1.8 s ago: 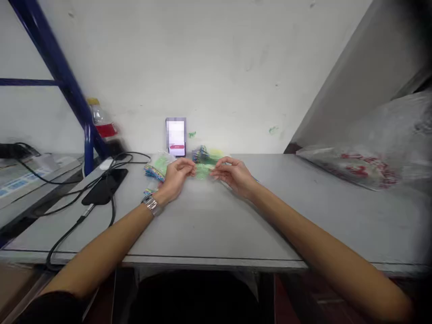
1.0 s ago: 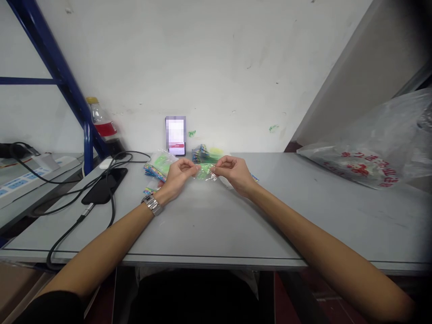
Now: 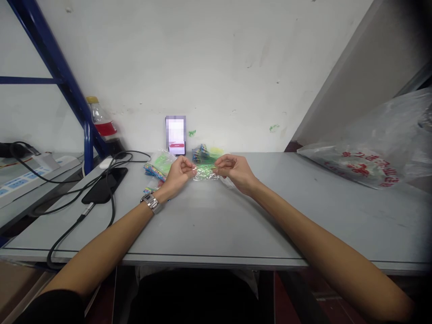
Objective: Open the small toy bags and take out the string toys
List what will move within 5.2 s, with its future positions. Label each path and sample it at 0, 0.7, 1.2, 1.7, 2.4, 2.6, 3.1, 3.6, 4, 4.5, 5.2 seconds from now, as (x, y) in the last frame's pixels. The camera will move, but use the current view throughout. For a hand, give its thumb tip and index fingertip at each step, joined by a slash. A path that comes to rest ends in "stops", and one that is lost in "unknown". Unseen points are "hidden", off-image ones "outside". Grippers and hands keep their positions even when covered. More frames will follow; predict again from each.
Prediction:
clear bag with green string toy: (206, 172) (207, 180) (206, 180) (207, 175) (207, 173) (207, 172) (207, 172) (209, 176) (209, 176) (217, 162) (213, 170)
left hand: (200, 172)/(189, 166) (207, 174)/(204, 178) (209, 177)/(202, 183) (210, 178)/(202, 181) (209, 176)/(205, 177) (208, 177)/(203, 178) (209, 177)/(204, 176) (206, 171)/(199, 176) (205, 170)/(200, 176) (203, 167)/(200, 169) (198, 175)/(204, 176)
right hand: (212, 172)/(217, 166) (208, 175)/(209, 172) (204, 177)/(208, 179) (207, 169)/(210, 170) (205, 173)/(210, 175) (207, 170)/(213, 174) (207, 174)/(213, 175) (205, 178)/(210, 179) (205, 175)/(212, 179) (217, 158)/(222, 165) (213, 159)/(221, 167)

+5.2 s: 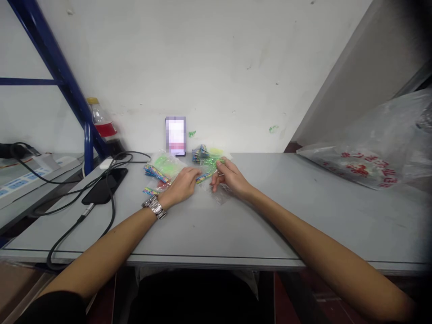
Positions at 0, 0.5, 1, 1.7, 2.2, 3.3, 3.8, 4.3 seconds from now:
clear bag with green string toy: (213, 170) (210, 169) (210, 168) (211, 168) (214, 166) (217, 175) (212, 176) (208, 178)
left hand: (198, 176)/(204, 176) (205, 184)/(202, 188) (204, 184)/(200, 187) (202, 183)/(197, 187) (208, 187)/(199, 188) (201, 173)/(197, 186) (207, 177)/(210, 184) (209, 191)/(203, 159)
right hand: (213, 159)/(220, 168) (211, 164)/(220, 171) (211, 166)/(218, 172) (215, 163)/(220, 170) (218, 160)/(224, 168) (222, 168)/(226, 169) (214, 170)/(220, 176) (210, 175)/(217, 181)

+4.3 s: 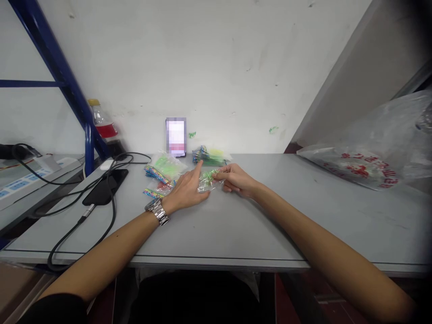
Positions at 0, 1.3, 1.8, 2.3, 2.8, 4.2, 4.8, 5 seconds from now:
clear bag with green string toy: (208, 179) (205, 179) (210, 192) (209, 186) (210, 187) (205, 186) (207, 178) (198, 168)
left hand: (209, 191)/(203, 160) (206, 184)/(208, 155) (205, 171)/(202, 158) (199, 166)/(199, 168) (197, 168)/(198, 167) (197, 168)/(189, 173) (203, 173)/(197, 174) (191, 166)/(191, 166)
right hand: (210, 176)/(217, 182) (208, 171)/(207, 177) (216, 161)/(215, 171) (214, 170)/(217, 156) (215, 169)/(215, 167) (213, 171)/(222, 173) (217, 166)/(227, 169) (216, 167)/(227, 170)

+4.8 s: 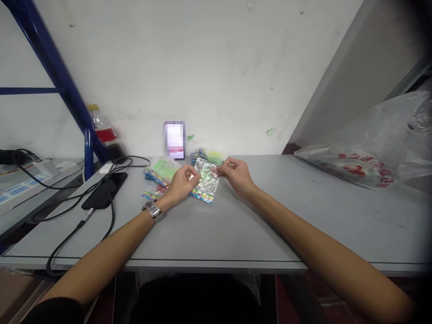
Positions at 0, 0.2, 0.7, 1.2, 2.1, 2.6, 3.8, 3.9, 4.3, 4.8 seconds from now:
clear bag with green string toy: (206, 180) (197, 170) (166, 168) (163, 170) stops
clear bag with yellow string toy: (211, 156) (211, 156) (211, 156) (211, 156) (211, 156) (211, 156) (226, 173) (226, 175) (228, 182) (219, 185)
left hand: (202, 175)/(195, 176) (190, 168)/(190, 169) (156, 161)/(154, 158) (143, 161)/(131, 159) (206, 187)/(200, 185) (206, 189)/(200, 187) (203, 181)/(204, 178) (203, 181)/(203, 183) (212, 179)/(209, 187) (208, 179)/(198, 179)
right hand: (215, 168)/(226, 171) (214, 169)/(225, 172) (214, 170)/(225, 172) (215, 170)/(226, 172) (218, 168)/(216, 162) (218, 167)/(214, 167) (219, 166)/(224, 168) (220, 167)/(223, 169) (218, 174)/(222, 175) (211, 173)/(211, 173)

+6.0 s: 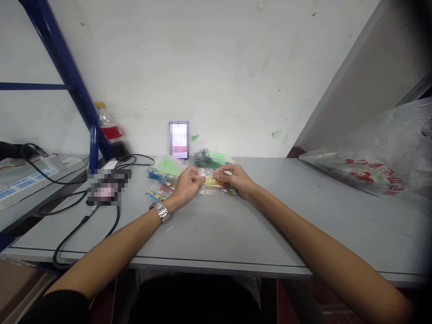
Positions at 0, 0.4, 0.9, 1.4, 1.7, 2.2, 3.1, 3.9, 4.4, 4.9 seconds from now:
left hand: (207, 177)/(199, 175) (205, 177)/(201, 171) (202, 179)/(201, 169) (199, 178)/(201, 170) (198, 172)/(200, 166) (203, 176)/(204, 177) (204, 171)/(205, 176) stops
right hand: (211, 177)/(216, 177) (211, 177)/(217, 178) (211, 178)/(218, 178) (213, 175)/(218, 178) (219, 175)/(220, 175) (217, 178)/(218, 180) (215, 179)/(216, 182) (218, 178)/(216, 177) (217, 177)/(216, 177) (220, 174)/(217, 176)

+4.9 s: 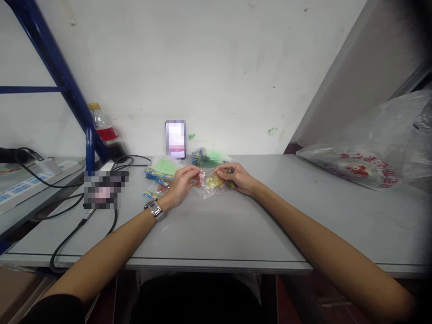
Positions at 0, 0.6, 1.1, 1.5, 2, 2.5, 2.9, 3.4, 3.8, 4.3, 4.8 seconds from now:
clear bag with yellow string toy: (216, 182) (215, 168) (214, 168) (216, 174) (214, 176) (215, 178) (217, 198) (218, 199) (220, 199) (220, 197) (220, 194)
left hand: (200, 170)/(200, 174) (209, 178)/(201, 177) (202, 177)/(201, 175) (202, 175)/(203, 176) (195, 168)/(196, 174) (204, 174)/(199, 180) (204, 187)/(204, 187) (202, 186)/(201, 191) (198, 182)/(203, 189) (203, 182)/(201, 185) (198, 178)/(199, 184)
right hand: (216, 173)/(213, 174) (216, 165)/(217, 166) (220, 168)/(217, 168) (220, 168)/(216, 170) (218, 167)/(220, 164) (220, 168)/(219, 162) (207, 183)/(207, 185) (205, 184)/(207, 187) (208, 184)/(209, 188) (210, 181)/(210, 185) (208, 180)/(213, 186)

